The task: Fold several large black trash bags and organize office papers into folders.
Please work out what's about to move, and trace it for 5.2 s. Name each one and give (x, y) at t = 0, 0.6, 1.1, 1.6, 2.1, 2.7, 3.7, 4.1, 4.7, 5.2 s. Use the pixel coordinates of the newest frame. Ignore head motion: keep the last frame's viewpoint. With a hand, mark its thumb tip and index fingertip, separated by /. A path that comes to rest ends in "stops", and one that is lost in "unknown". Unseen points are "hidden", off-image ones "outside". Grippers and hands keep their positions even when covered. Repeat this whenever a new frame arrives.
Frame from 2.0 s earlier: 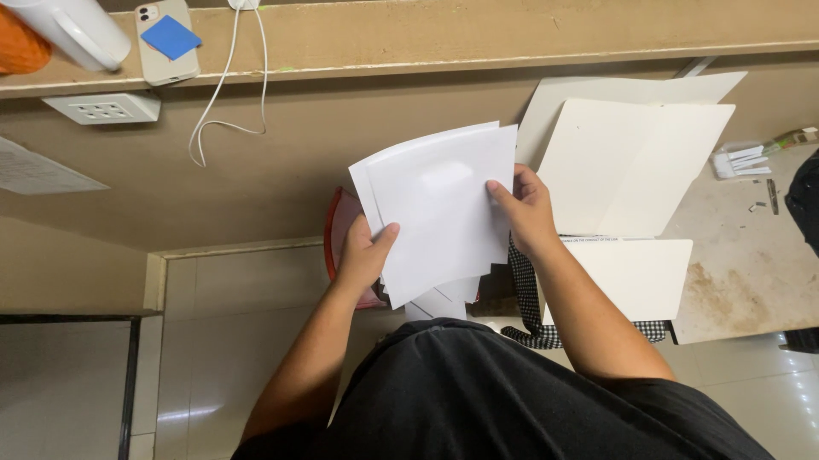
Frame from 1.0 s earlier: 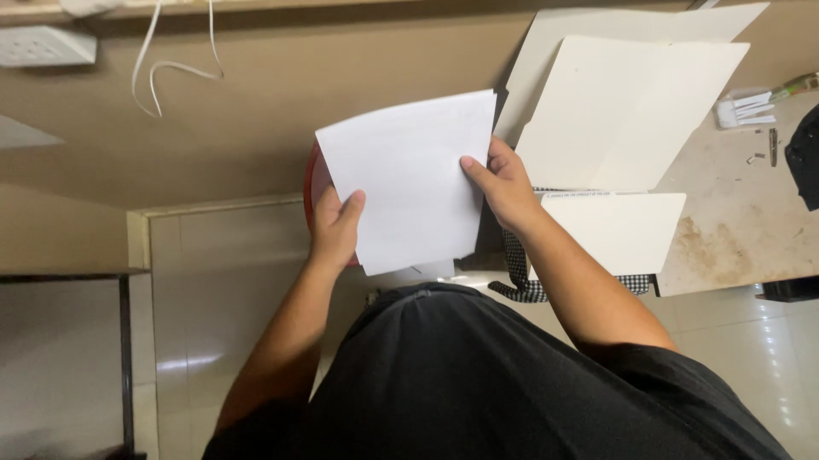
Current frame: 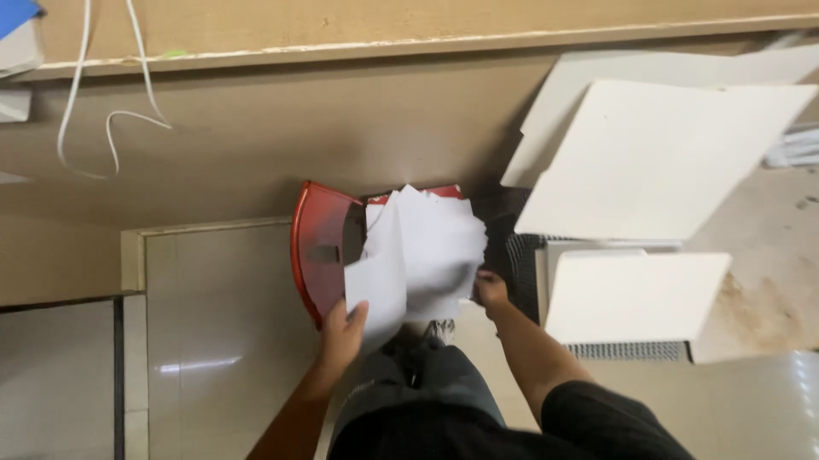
stack of white paper: (380, 284) (386, 308) (364, 310) (309, 294) (348, 297) (375, 283) (357, 260) (377, 254) (338, 239) (279, 315)
bundle of white sheets: (442, 245) (426, 243) (433, 245) (422, 255) (393, 250) (380, 276) (422, 268) (387, 263) (342, 227) (583, 353)
left hand: (364, 304)/(362, 307) (366, 322)/(367, 319) (350, 322)/(347, 302) (307, 309)/(303, 286) (321, 281)/(341, 270) (308, 280)/(332, 270) (283, 272)/(312, 265) (326, 277)/(331, 256) (279, 283)/(294, 253) (257, 297)/(258, 273)
right hand: (476, 278)/(478, 272) (444, 270)/(478, 276) (458, 280)/(464, 273) (467, 313)/(461, 299) (446, 314)/(436, 308) (530, 268)/(480, 266) (499, 250)/(502, 221) (487, 251)/(494, 226) (459, 281)/(468, 236) (736, 339)/(743, 287)

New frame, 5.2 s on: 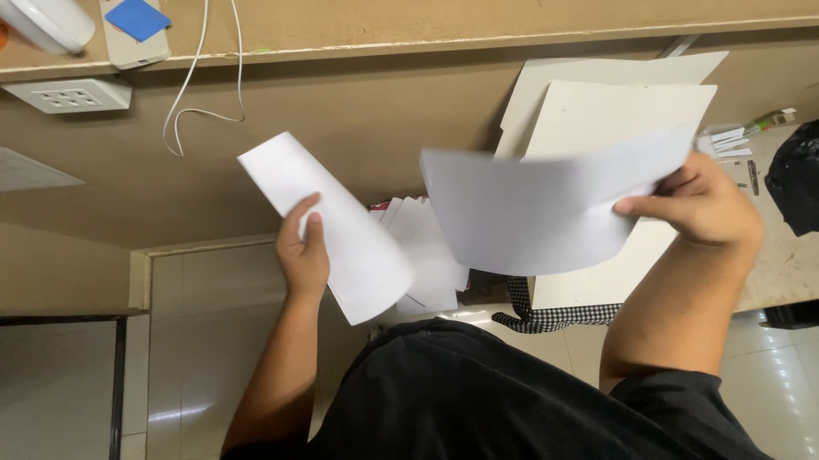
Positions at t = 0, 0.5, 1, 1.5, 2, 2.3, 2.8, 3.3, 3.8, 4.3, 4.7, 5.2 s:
stack of white paper: (330, 230) (447, 223) (432, 211) (424, 213) (422, 209) (420, 204) (425, 210) (423, 213) (418, 205) (425, 203) (422, 204) (412, 203)
left hand: (316, 214)/(316, 198) (402, 216)/(400, 244) (395, 214)/(402, 238) (400, 214)/(409, 230) (395, 208)/(406, 230) (390, 203)/(399, 229) (385, 204)/(408, 220) (395, 206)/(412, 226) (387, 204)/(398, 231) (399, 216)/(414, 230) (398, 215)/(415, 224) (387, 214)/(408, 215)
right hand: (634, 196)/(632, 161) (463, 222)/(433, 192) (452, 197)/(450, 185) (442, 205)/(449, 197) (454, 189)/(449, 187) (462, 182)/(465, 180) (434, 189)/(438, 174) (430, 199)/(423, 185) (443, 201)/(443, 204) (448, 189)/(447, 187) (431, 198)/(433, 193) (438, 191)/(438, 190)

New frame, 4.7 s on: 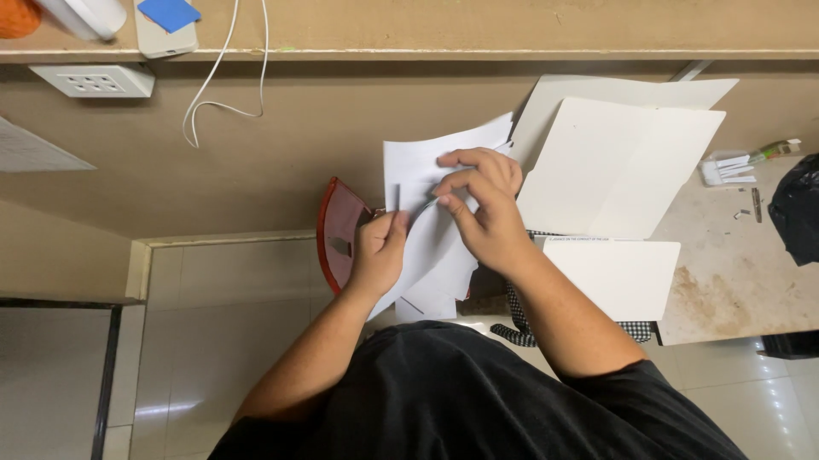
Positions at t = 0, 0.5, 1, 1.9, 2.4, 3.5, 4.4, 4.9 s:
stack of white paper: (429, 204) (419, 203) (390, 179) (445, 209) (449, 209) (423, 202) (472, 144) (423, 204)
left hand: (404, 214)/(419, 224) (393, 212)/(413, 215) (372, 201)/(386, 203) (422, 232)/(417, 226) (432, 231)/(442, 197) (380, 202)/(363, 155) (337, 260)/(386, 196) (340, 234)/(341, 208)
right hand: (439, 199)/(442, 193) (447, 192)/(446, 191) (475, 198)/(478, 203) (483, 186)/(480, 184) (484, 185)/(484, 183) (470, 194)/(483, 167) (505, 163)/(530, 134) (643, 168)/(545, 134)

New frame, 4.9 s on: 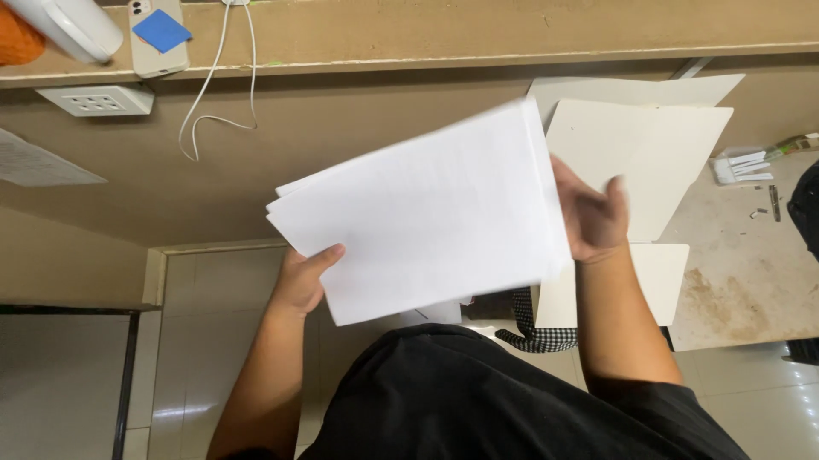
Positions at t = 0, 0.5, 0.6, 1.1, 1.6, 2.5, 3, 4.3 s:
stack of white paper: (422, 217) (419, 247) (417, 248) (422, 257) (431, 259) (395, 261) (415, 311) (367, 254)
thin set of white sheets: hidden hidden hidden hidden hidden hidden (433, 267) (459, 227)
left hand: (340, 249)/(342, 223) (336, 256)/(352, 234) (332, 254)/(355, 236) (346, 268)/(357, 243) (367, 320)/(374, 296) (356, 283)/(365, 267) (377, 330)/(388, 315) (356, 267)/(354, 268)
right hand: (633, 181)/(536, 148) (505, 240)/(486, 213) (494, 241)/(480, 216) (506, 247)/(490, 223) (507, 249)/(494, 226) (488, 230)/(482, 226) (463, 302)/(464, 299) (457, 237)/(465, 230)

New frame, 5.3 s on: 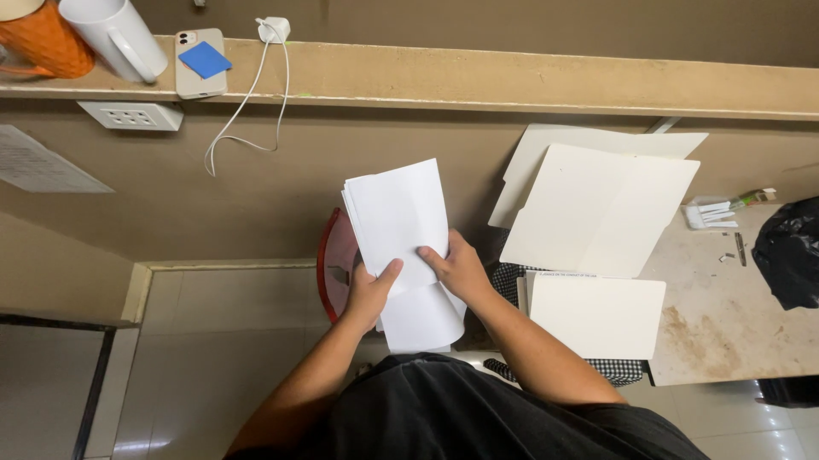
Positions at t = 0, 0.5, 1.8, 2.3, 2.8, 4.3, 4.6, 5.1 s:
stack of white paper: (399, 253) (408, 238) (400, 312) (397, 349) (387, 360) (353, 308) (385, 299) (409, 290)
sheaf of white papers: hidden hidden hidden (421, 290) (417, 289) (482, 223) (520, 254) (538, 278)
left hand: (399, 261)/(398, 252) (388, 257)/(389, 253) (372, 338)/(373, 334) (388, 364)/(407, 347) (386, 372)/(397, 359) (345, 310)/(340, 281) (380, 297)/(383, 278) (398, 260)/(411, 268)
right hand: (419, 248)/(433, 238) (441, 239)/(445, 216) (454, 284)/(453, 283) (436, 292)/(445, 282) (446, 294)/(457, 285) (510, 249)/(508, 230) (526, 251)/(512, 221) (517, 262)/(507, 245)

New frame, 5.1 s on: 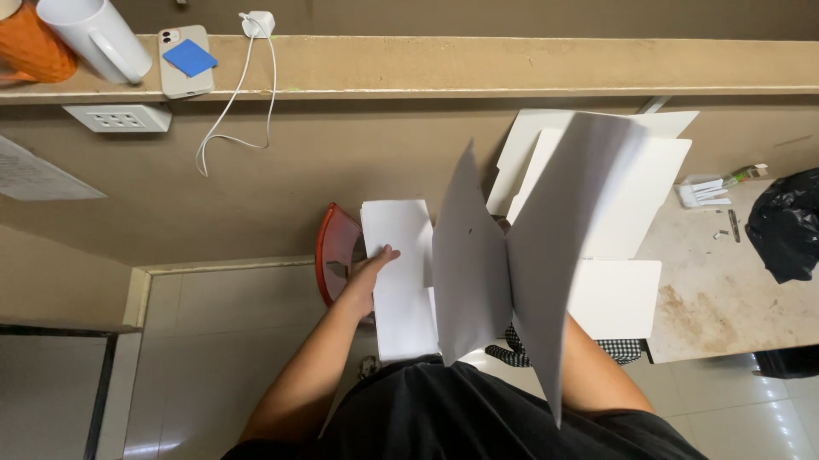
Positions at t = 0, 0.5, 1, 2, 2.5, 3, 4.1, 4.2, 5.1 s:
stack of white paper: (401, 275) (409, 198) (344, 179) (396, 234) (389, 234) (395, 236) (389, 231) (389, 233) (397, 237)
sheaf of white papers: (525, 256) (527, 270) (440, 238) (434, 258) hidden hidden hidden hidden hidden
left hand: (388, 245)/(401, 253) (355, 222)/(407, 228) (340, 231)/(347, 222) (339, 236)/(355, 228) (326, 227)/(350, 227) (330, 234)/(354, 225) (334, 228)/(352, 234) (339, 230)/(356, 230) (350, 238)/(365, 239)
right hand: (504, 241)/(494, 224) (509, 236)/(499, 212) (487, 245)/(485, 225) (461, 264)/(456, 256) (457, 257)/(451, 251) (444, 259)/(439, 250) (454, 242)/(447, 233) (452, 241)/(447, 229) (453, 232)/(449, 226)

